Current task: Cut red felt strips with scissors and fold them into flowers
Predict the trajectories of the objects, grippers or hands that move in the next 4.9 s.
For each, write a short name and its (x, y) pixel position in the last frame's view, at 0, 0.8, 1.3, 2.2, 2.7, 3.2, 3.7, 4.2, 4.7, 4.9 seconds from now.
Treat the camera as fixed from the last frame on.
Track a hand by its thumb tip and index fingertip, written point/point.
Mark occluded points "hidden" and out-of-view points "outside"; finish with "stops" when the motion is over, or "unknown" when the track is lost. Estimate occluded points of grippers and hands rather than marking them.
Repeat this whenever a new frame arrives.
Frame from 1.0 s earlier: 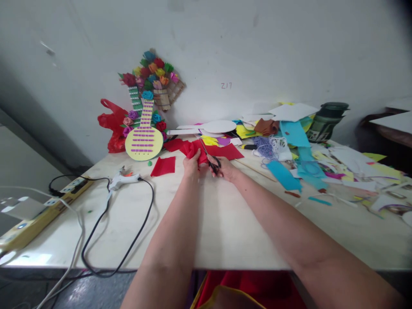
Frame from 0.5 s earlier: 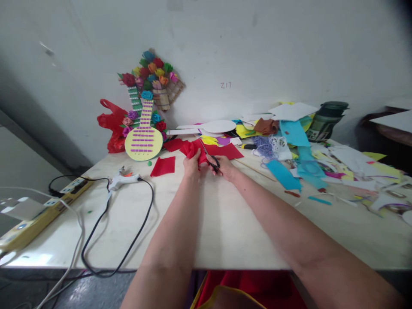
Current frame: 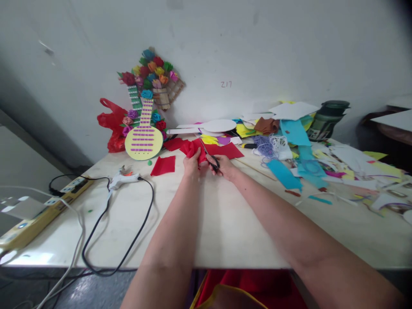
right hand: (207, 156)/(210, 164) (209, 153)/(211, 162) (207, 154)/(211, 162) (211, 150)/(214, 160) stops

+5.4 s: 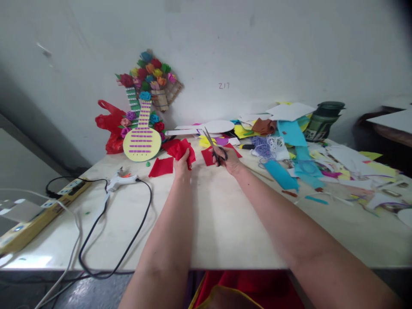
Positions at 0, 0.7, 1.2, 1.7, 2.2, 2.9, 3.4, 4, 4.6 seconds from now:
black-handled scissors: (216, 150) (225, 153) (237, 158) stops
folded red felt strip: (182, 152) (194, 153) (202, 154) (205, 154) (206, 153) (207, 152) (207, 152) (206, 151) (206, 148)
left hand: (190, 149)/(187, 151) (199, 152)/(196, 151) (202, 153)/(199, 151) (201, 157)/(198, 156) (208, 165)/(205, 158) (205, 162)/(204, 159) (204, 160)/(203, 157) (198, 153)/(199, 156) (187, 149)/(189, 149)
right hand: (214, 147)/(211, 153) (226, 155)/(227, 155) (212, 153)/(216, 159) (219, 152)/(220, 156) (220, 150)/(221, 154) (219, 150)/(220, 152) (216, 153)/(218, 154) (218, 149)/(219, 155) (228, 146)/(226, 150)

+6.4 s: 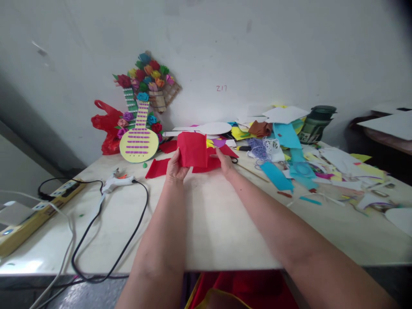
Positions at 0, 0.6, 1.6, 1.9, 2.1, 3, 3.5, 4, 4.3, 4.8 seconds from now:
folded red felt strip: (194, 152) (201, 162) (203, 166) (204, 173) (203, 174) (204, 173) (205, 172) (204, 176) stops
left hand: (178, 148)/(184, 144) (192, 155)/(194, 154) (184, 152)/(189, 157) (199, 163)/(196, 164) (199, 162)/(197, 163) (193, 159)/(197, 158) (199, 163)/(200, 153) (202, 163)/(199, 167) (202, 164)/(199, 167) (203, 163)/(201, 164)

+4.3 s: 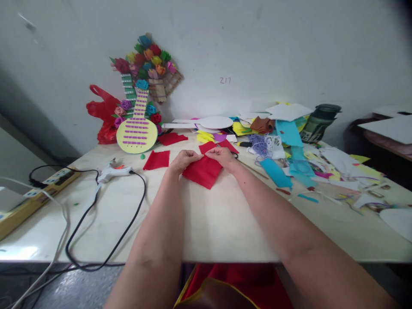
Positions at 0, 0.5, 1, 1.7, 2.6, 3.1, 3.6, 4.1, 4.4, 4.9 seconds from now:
folded red felt strip: (203, 171) (204, 169) (204, 158) (203, 164) (203, 163) (203, 164) stops
left hand: (202, 158)/(199, 161) (203, 156)/(201, 158) (197, 149)/(194, 151) (200, 149)/(198, 152) (197, 149)/(194, 152) (196, 149)/(195, 152) (195, 149)/(193, 152) (199, 149)/(196, 154) stops
right hand: (207, 155)/(206, 155) (207, 154)/(207, 154) (211, 146)/(209, 147) (203, 161)/(204, 156) (205, 153)/(206, 154) (209, 154)/(204, 149) (208, 150)/(204, 152) (203, 155)/(203, 153) (205, 152)/(204, 156) (203, 155)/(208, 158)

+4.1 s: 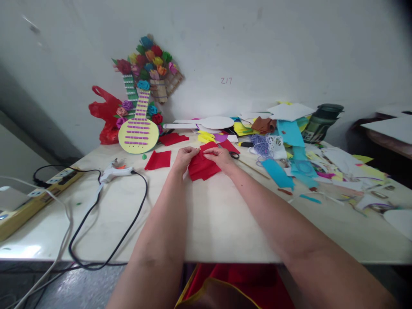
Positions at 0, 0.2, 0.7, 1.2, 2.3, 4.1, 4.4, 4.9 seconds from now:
left hand: (201, 149)/(197, 154) (202, 150)/(199, 155) (202, 147)/(199, 156) (203, 151)/(199, 154) (207, 149)/(201, 155) (207, 151)/(195, 158) (204, 147)/(197, 154) (196, 142)/(190, 151)

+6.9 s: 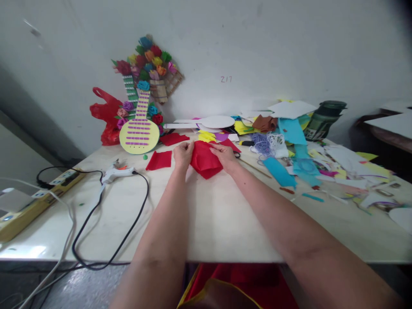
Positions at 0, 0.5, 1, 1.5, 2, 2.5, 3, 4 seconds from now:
left hand: (193, 142)/(191, 151) (193, 142)/(192, 150) (195, 143)/(193, 151) (200, 143)/(197, 152) (201, 143)/(199, 152) (204, 145)/(200, 153) stops
right hand: (210, 149)/(207, 143) (212, 153)/(205, 148) (206, 151)/(206, 156) (206, 152)/(205, 151) (209, 146)/(205, 151) (207, 150)/(208, 155) (206, 152)/(210, 156) (206, 150)/(213, 157)

